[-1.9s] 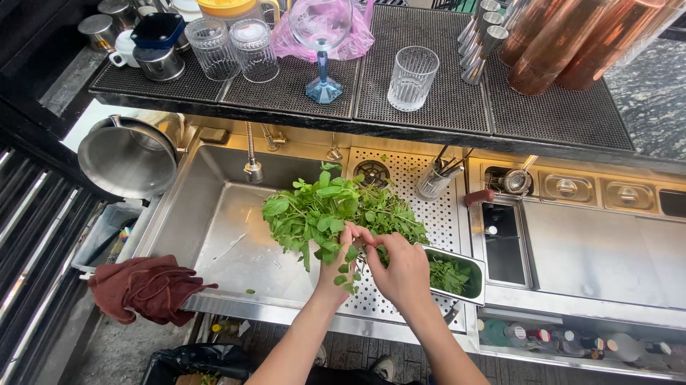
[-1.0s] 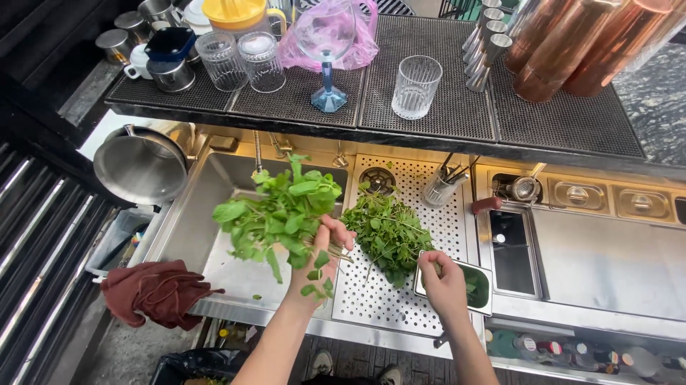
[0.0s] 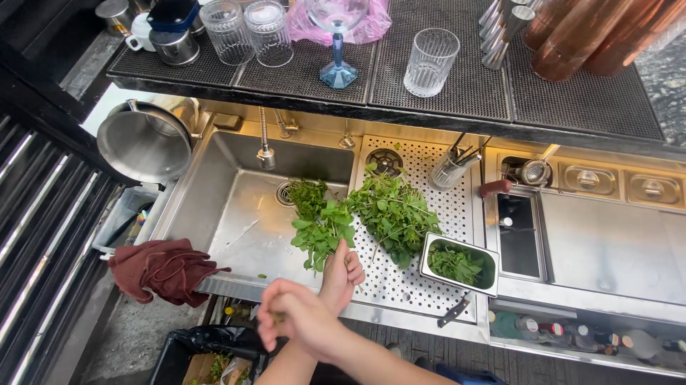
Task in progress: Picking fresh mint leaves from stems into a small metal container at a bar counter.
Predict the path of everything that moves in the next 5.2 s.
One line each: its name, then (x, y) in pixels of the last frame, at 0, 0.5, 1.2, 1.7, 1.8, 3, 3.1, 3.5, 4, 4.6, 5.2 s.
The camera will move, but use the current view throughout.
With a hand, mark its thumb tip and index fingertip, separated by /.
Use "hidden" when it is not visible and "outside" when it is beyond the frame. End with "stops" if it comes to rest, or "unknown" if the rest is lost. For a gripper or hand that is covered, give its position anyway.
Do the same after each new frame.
bunch of mint sprigs: (324, 230) (328, 239) (318, 219) (328, 209) (328, 206) (369, 173) (365, 177) (371, 179) (381, 174) (355, 174) (353, 171)
single long mint sprig: hidden hidden hidden hidden hidden (407, 187) (406, 190) (409, 188) (417, 182) (431, 169) (429, 162)
left hand: (341, 240)/(345, 264) (344, 247)/(349, 267) (347, 232)/(338, 253) (359, 217)/(358, 240) (363, 214)/(357, 232) (391, 202)/(378, 208) (388, 204)/(374, 211) (402, 198)/(388, 207) (413, 194)/(423, 201) (395, 201)/(383, 209) (391, 204)/(384, 210)
right hand: (274, 305)/(268, 303) (170, 347)/(159, 343) (456, 253)/(462, 245) (403, 207)/(405, 207) (405, 204)/(407, 204) (424, 191)/(415, 179) (422, 184)/(422, 181) (413, 209)/(400, 210) (407, 221)/(407, 215) (426, 203)/(426, 199) (429, 190)/(432, 189)

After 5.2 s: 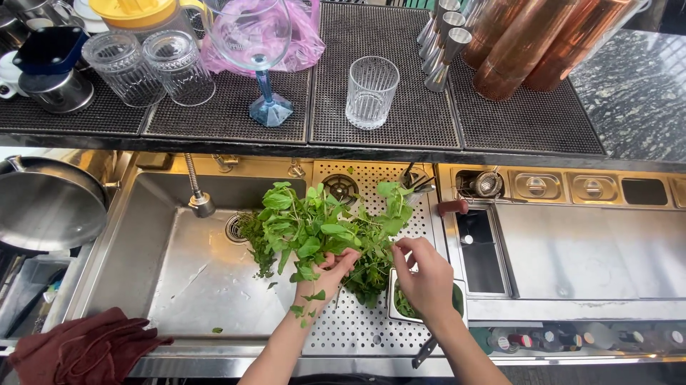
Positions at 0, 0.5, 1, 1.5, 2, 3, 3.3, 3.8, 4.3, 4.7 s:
bunch of mint sprigs: (304, 225) (301, 232) (319, 216) (310, 220) (274, 220) (272, 219) (288, 223) (307, 227) (284, 230) (287, 229)
single long mint sprig: (388, 214) (392, 208) (378, 219) (372, 218) (348, 207) (338, 203) (360, 203) hidden hidden hidden
left hand: (352, 257)/(345, 266) (355, 256)/(345, 263) (370, 244)/(358, 254) (361, 245)/(367, 246) (335, 231)/(338, 243) (331, 228)/(332, 243) (348, 234)/(336, 249) (338, 244)/(340, 253) (318, 233)/(329, 248) (322, 233)/(327, 245)
right hand: (392, 248)/(395, 245) (388, 244)/(378, 243) (372, 262)/(376, 255) (381, 255)/(366, 265) (389, 266)/(380, 275) (367, 263)/(367, 256) (381, 253)/(377, 246) (350, 257)/(347, 249) (353, 259)/(355, 247) (360, 262)/(360, 257)

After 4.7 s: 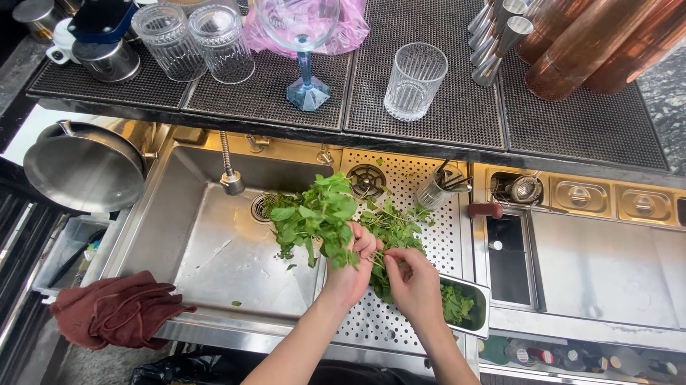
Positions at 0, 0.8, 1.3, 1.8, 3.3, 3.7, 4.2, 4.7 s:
bunch of mint sprigs: (317, 217) (307, 232) (288, 228) (303, 220) (302, 206) (303, 221) (350, 258) (362, 262)
left hand: (352, 226)/(356, 238) (368, 251)/(366, 254) (348, 228)/(329, 248) (359, 241)/(338, 254) (353, 241)/(346, 221) (340, 242)/(342, 236) (370, 288)/(372, 281) (379, 306)/(386, 296)
right hand: (387, 260)/(388, 255) (370, 252)/(380, 249) (363, 261)/(360, 259) (366, 277)/(360, 281) (292, 370)/(284, 358) (375, 289)/(370, 283) (428, 319)/(434, 271) (392, 291)/(391, 275)

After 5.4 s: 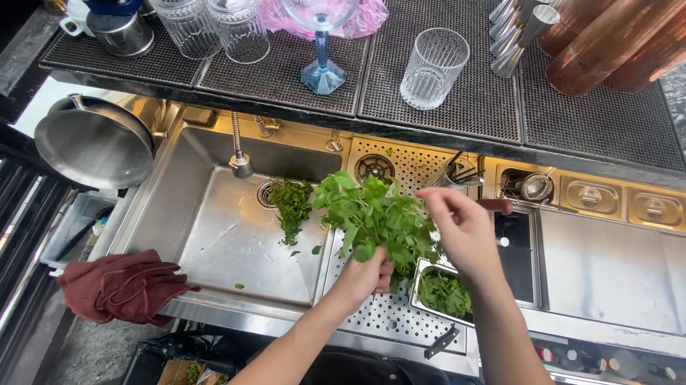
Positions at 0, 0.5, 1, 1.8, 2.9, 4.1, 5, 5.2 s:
bunch of mint sprigs: (370, 217) (373, 215) (369, 217) (289, 216) (345, 209) (311, 213) (353, 199) (391, 198)
left hand: (386, 250)/(379, 266) (388, 245)/(385, 261) (397, 251)/(396, 269) (314, 220)/(321, 229) (378, 235)/(385, 225) (357, 236)/(363, 235) (392, 233)/(391, 217) (418, 229)/(415, 214)
right hand: (418, 208)/(412, 204) (403, 254)/(411, 230) (393, 219)/(396, 209) (381, 266)/(381, 260) (430, 233)/(431, 228) (473, 306)/(474, 291) (429, 270)/(419, 263) (239, 336)/(220, 331)

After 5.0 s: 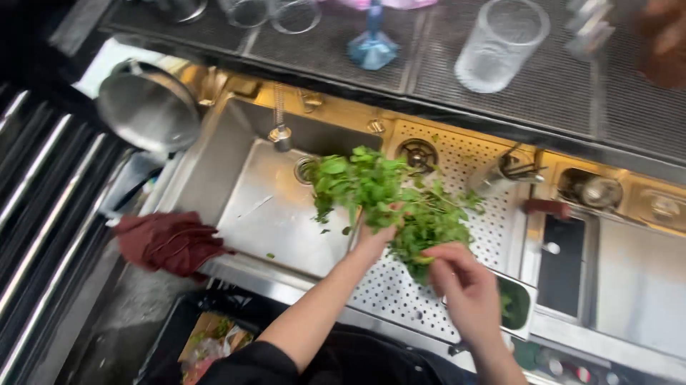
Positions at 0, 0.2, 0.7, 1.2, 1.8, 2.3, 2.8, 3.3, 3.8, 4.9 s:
bunch of mint sprigs: (361, 185) (401, 185) (319, 182) (325, 189) (322, 193) (314, 188) (288, 182) (269, 182) (251, 187) (300, 195)
left hand: (400, 222)/(400, 206) (428, 220)/(426, 203) (365, 200)/(374, 205) (376, 211)/(382, 221) (370, 215)/(373, 220) (364, 207)/(368, 225) (339, 198)/(342, 212) (321, 195)/(319, 206) (305, 199)/(291, 215) (351, 216)/(335, 227)
right hand: (435, 264)/(426, 256) (235, 323)/(215, 317) (397, 226)/(391, 218) (440, 218)/(436, 215) (483, 198)/(448, 199) (490, 206)/(458, 199) (459, 229)/(454, 211) (458, 240)/(454, 230) (480, 234)/(473, 226) (470, 213)/(476, 215)

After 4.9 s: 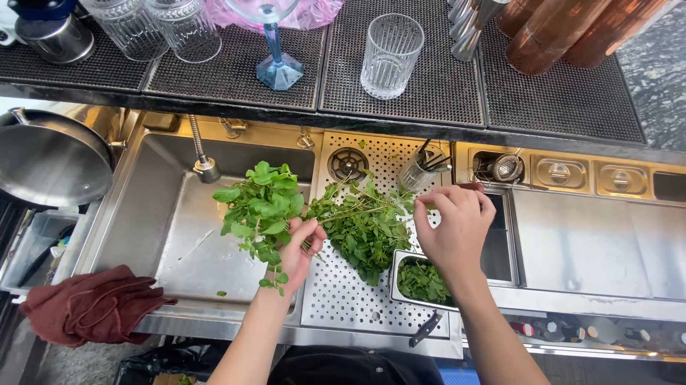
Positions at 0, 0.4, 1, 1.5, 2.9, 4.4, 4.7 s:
bunch of mint sprigs: (260, 209) (255, 213) (270, 212) (269, 214) (279, 209) (313, 203) (307, 203)
left hand: (314, 222)/(300, 236) (309, 229)/(302, 242) (322, 231)/(303, 244) (327, 234)/(326, 252) (317, 223)/(322, 224) (359, 218)/(365, 219) (345, 229)/(349, 228)
right hand: (420, 204)/(426, 204) (432, 265)/(435, 261) (410, 238)/(409, 230) (417, 230)/(419, 229) (267, 335)/(261, 320) (375, 256)/(374, 247) (362, 278)/(363, 264)

